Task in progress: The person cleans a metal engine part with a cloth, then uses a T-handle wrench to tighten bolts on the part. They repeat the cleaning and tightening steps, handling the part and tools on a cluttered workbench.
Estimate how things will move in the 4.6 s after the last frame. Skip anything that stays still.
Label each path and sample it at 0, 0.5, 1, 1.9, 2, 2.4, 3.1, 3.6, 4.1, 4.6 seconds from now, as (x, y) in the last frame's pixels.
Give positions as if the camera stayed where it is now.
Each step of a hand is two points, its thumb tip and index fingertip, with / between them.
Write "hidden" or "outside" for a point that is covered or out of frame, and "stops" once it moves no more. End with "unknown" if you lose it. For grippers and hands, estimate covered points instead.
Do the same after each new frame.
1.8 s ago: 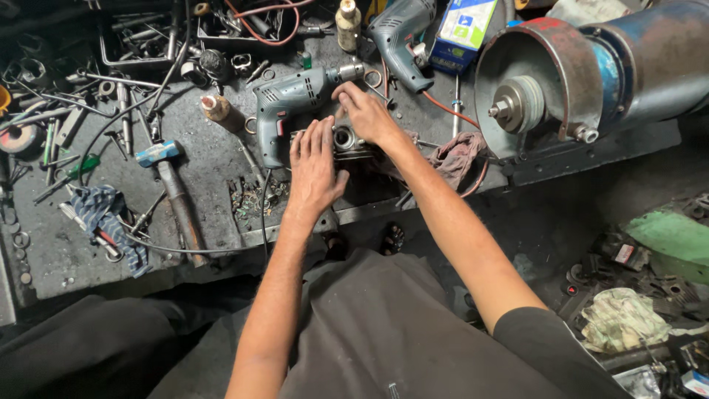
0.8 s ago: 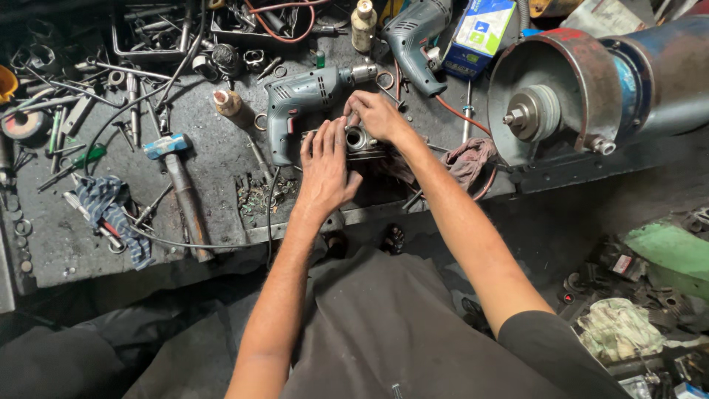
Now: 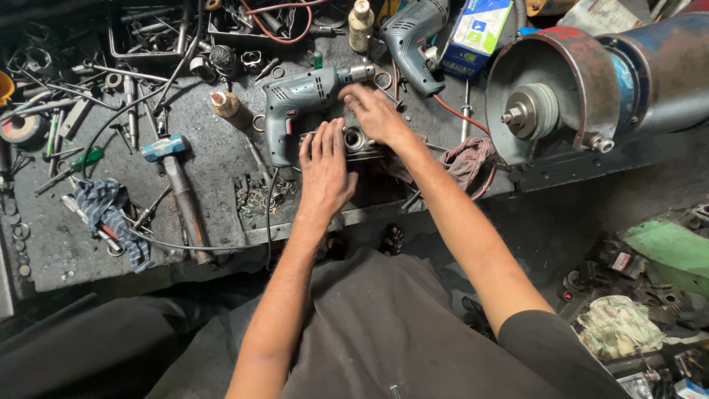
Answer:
metal engine cylinder head: (353, 145) (353, 148) (354, 149) (341, 194) (336, 200) (337, 196) (347, 193) (341, 196) (339, 199) (342, 203)
left hand: (357, 173)/(337, 120) (359, 178)/(338, 124) (352, 174)/(339, 123) (347, 214)/(347, 209) (344, 216)/(342, 210) (348, 212)/(335, 209) (331, 220)/(338, 217) (305, 219)/(315, 210) (308, 227)/(300, 211) (321, 195)/(315, 165)
right hand: (345, 97)/(341, 98) (342, 104)/(342, 97) (345, 96)/(344, 103) (356, 202)/(355, 193) (350, 213)/(353, 206) (350, 198)/(350, 182) (396, 118)/(391, 112) (351, 33)/(346, 25) (386, 104)/(393, 98) (404, 208)/(406, 201)

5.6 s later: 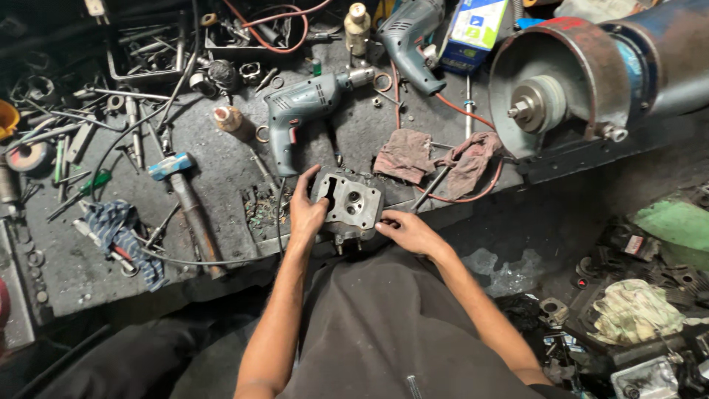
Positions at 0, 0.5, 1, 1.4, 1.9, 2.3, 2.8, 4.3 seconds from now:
metal engine cylinder head: (350, 205) (357, 211) (368, 215) (368, 217) (364, 201) (352, 178) (347, 163) (346, 174)
dirty pink cloth: (436, 161) (436, 161) (436, 161) (436, 161) (436, 161) (436, 161) (438, 157) (281, 181)
left hand: (325, 202)/(320, 165) (330, 214)/(320, 172) (332, 213)/(308, 190) (335, 216)/(313, 189) (336, 200)/(323, 176) (358, 159)/(385, 138) (376, 181)/(385, 164) (253, 186)/(250, 171)
right hand: (379, 227)/(382, 220) (385, 245)/(387, 227) (397, 277)/(397, 261) (394, 276)/(392, 250) (395, 238)/(394, 223) (385, 207)/(379, 198) (460, 170)/(457, 154) (431, 169)/(434, 146)

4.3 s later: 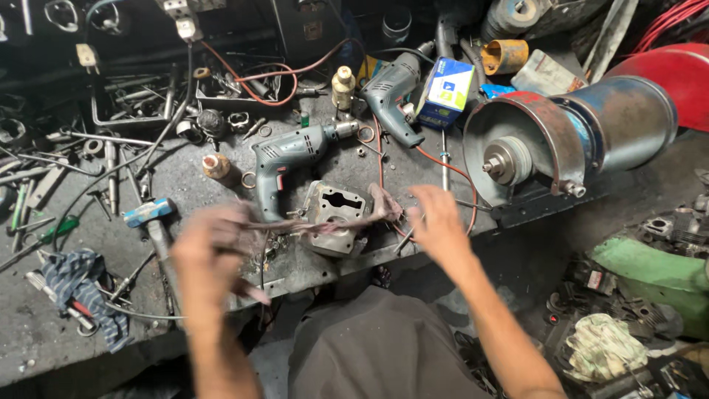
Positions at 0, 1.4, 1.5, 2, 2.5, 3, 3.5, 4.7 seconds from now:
metal engine cylinder head: (335, 217) (335, 217) (335, 217) (335, 220) (341, 217) (345, 203) (344, 205) (341, 187)
dirty pink cloth: (266, 227) (310, 184) (264, 192) (200, 234) stops
T-handle wrench with blue band: (445, 170) (473, 206) (493, 215) (403, 243) (424, 241) (375, 238) (356, 230) (353, 220)
left hand: (240, 235)/(239, 220) (265, 141)/(273, 145) (203, 133)/(200, 136) (314, 224)/(301, 209) (324, 190)/(314, 174) (329, 171)/(325, 163) (327, 176)/(326, 167) (335, 182)/(330, 181)
right hand: (413, 215)/(416, 194) (494, 231)/(496, 209) (506, 244)/(504, 206) (401, 253)/(401, 246) (421, 252)/(420, 254) (374, 247)/(378, 228) (367, 246)/(359, 224) (366, 220)/(354, 226)

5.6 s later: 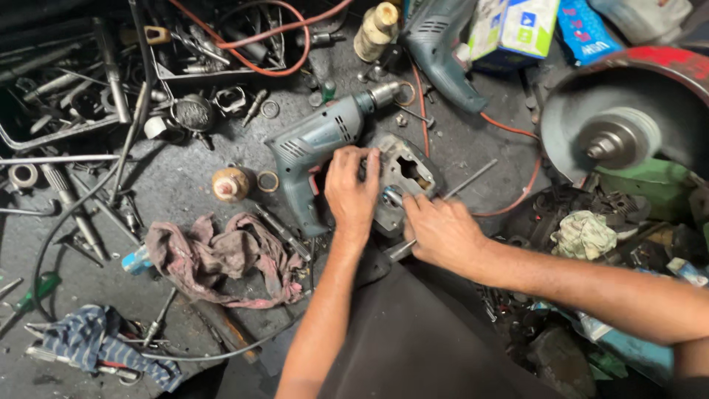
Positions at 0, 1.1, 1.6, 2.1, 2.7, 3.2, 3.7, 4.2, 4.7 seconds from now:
T-handle wrench with blue band: (403, 205) (400, 207) (418, 223) (411, 211) (406, 209) (415, 217) (402, 207) (417, 220) (403, 208)
right hand: (416, 233)/(411, 196) (421, 233)/(414, 206) (414, 209)/(397, 221) (435, 210)/(428, 198) (423, 234)/(417, 205) (419, 211)/(409, 206) (416, 235)/(409, 199) (418, 211)/(407, 213) (417, 235)/(412, 200)

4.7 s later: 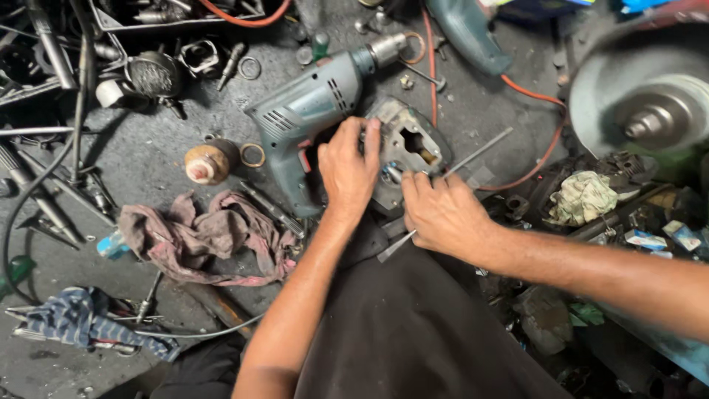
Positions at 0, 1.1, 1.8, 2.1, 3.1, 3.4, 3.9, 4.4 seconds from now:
metal engine cylinder head: (404, 153) (395, 142) (407, 147) (401, 140) (407, 144) (404, 136) (389, 133) (377, 126)
T-handle wrench with blue band: (403, 182) (434, 204) (398, 168) (417, 182) (398, 168) (413, 183) (510, 217) (554, 147)
left hand: (376, 124)/(368, 131) (367, 113)/(357, 117) (373, 126)/(369, 132) (369, 116)/(362, 122) (373, 122)/(367, 128) (370, 117)/(363, 122) (357, 101)/(347, 105) (348, 94)/(336, 96)
right hand: (417, 211)/(414, 173) (449, 183)/(456, 152) (415, 188)/(407, 195) (426, 167)/(406, 167) (420, 200)/(419, 182) (423, 152)/(385, 171) (509, 216)/(502, 215) (490, 154)/(483, 129)

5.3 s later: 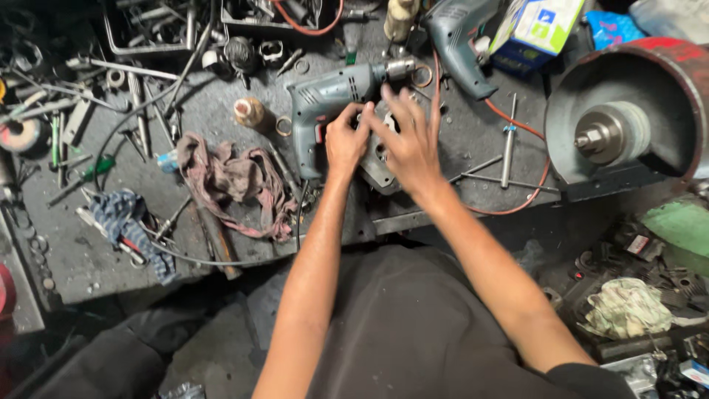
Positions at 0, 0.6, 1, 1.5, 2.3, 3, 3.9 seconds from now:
metal engine cylinder head: (382, 153) (394, 149) (382, 165) (394, 177) (387, 179) (384, 176) (395, 112)
left hand: (370, 106)/(365, 110) (369, 130)/(366, 122) (397, 233)/(395, 198) (383, 233)/(388, 223) (409, 225)/(406, 230) (407, 220)/(410, 226) (372, 89)/(366, 88)
right hand: (392, 142)/(381, 111) (417, 171)/(411, 159) (374, 108)/(372, 102) (400, 4)/(405, 4) (409, 173)/(417, 161) (403, 181)/(402, 162) (374, 76)/(387, 86)

